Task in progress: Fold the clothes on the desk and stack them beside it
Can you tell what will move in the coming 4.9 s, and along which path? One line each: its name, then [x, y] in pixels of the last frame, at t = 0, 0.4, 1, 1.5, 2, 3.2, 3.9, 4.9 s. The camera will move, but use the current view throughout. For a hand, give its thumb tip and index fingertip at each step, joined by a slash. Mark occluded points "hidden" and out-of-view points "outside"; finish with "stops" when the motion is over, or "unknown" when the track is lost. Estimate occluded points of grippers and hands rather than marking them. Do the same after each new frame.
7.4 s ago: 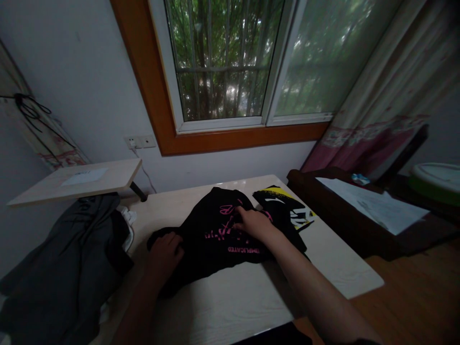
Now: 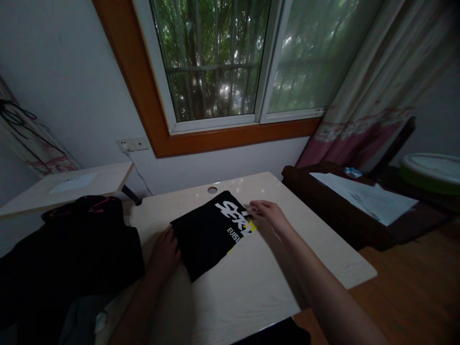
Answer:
black T-shirt with yellow and white print: [212, 233] [212, 233] [213, 229] [217, 227] [236, 231] [215, 230] [217, 236] [212, 252]
left hand: [176, 247]/[180, 240] [177, 248]/[182, 236] [189, 250]/[197, 232] [191, 248]/[193, 229] [185, 245]/[193, 236] [168, 235]/[165, 226] [183, 261]/[186, 257] [179, 242]/[183, 235]
right hand: [252, 204]/[249, 205] [218, 243]/[212, 234] [205, 235]/[200, 233] [259, 198]/[260, 195] [297, 195]/[305, 192] [237, 203]/[234, 202] [267, 193]/[266, 191] [245, 240]/[240, 229]

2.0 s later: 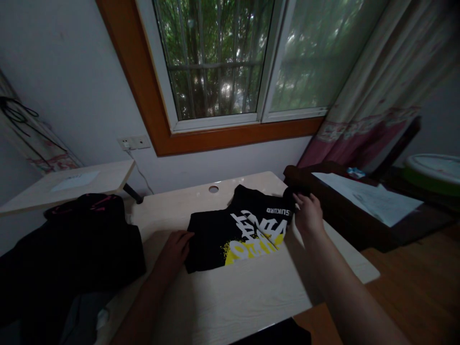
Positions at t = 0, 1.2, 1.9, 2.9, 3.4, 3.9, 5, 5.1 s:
black T-shirt with yellow and white print: [239, 230] [217, 229] [219, 235] [214, 252] [214, 253] [219, 223] [228, 236] [228, 238]
left hand: [187, 244]/[195, 235] [170, 233]/[167, 225] [185, 260]/[188, 256] [181, 241]/[184, 234] [177, 242]/[178, 243] [172, 236]/[175, 231] [188, 245]/[195, 234] [187, 244]/[193, 233]
right hand: [301, 195]/[308, 192] [239, 202]/[237, 201] [271, 192]/[269, 190] [247, 239]/[242, 229] [250, 236]/[246, 235] [239, 189]/[239, 190] [220, 242]/[215, 241] [221, 246]/[215, 248]

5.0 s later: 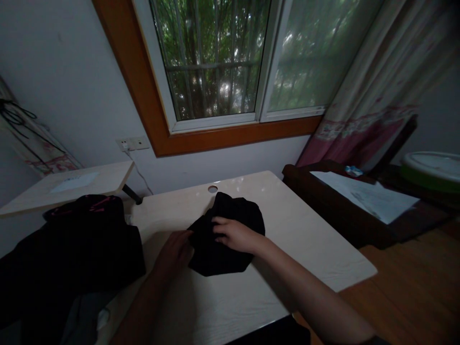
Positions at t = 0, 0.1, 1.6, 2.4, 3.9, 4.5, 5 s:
black T-shirt with yellow and white print: [226, 235] [226, 237] [227, 244] [217, 225] [184, 246] [185, 248] [179, 241]
left hand: [187, 244]/[194, 234] [186, 244]/[192, 232] [157, 247]/[162, 241] [183, 244]/[180, 225] [175, 239]/[173, 231] [191, 255]/[185, 243] [188, 243]/[184, 233]
right hand: [218, 241]/[213, 240] [219, 245]/[213, 247] [221, 244]/[213, 230] [227, 190]/[226, 189] [203, 254]/[196, 227] [209, 260]/[194, 250] [205, 247]/[196, 238]

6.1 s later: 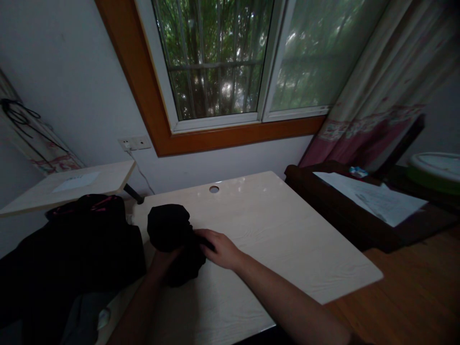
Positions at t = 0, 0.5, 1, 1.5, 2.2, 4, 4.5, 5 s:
black T-shirt with yellow and white print: [176, 241] [176, 242] [177, 242] [177, 242] [179, 242] hidden hidden [74, 238]
right hand: [203, 249]/[193, 234] [204, 248]/[193, 233] [204, 248]/[194, 233] [204, 249]/[194, 234] [206, 251]/[195, 235] [208, 244]/[197, 239] [206, 245]/[195, 242] [205, 246]/[196, 247]

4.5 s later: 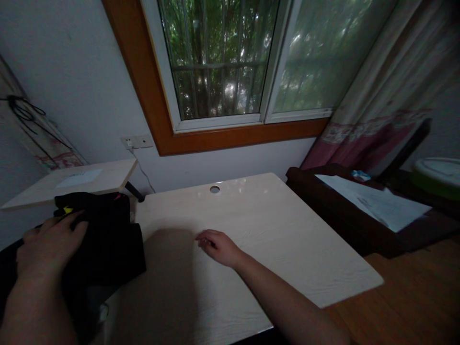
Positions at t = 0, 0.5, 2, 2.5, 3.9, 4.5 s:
black T-shirt with yellow and white print: hidden [76, 234] hidden [64, 245] stops

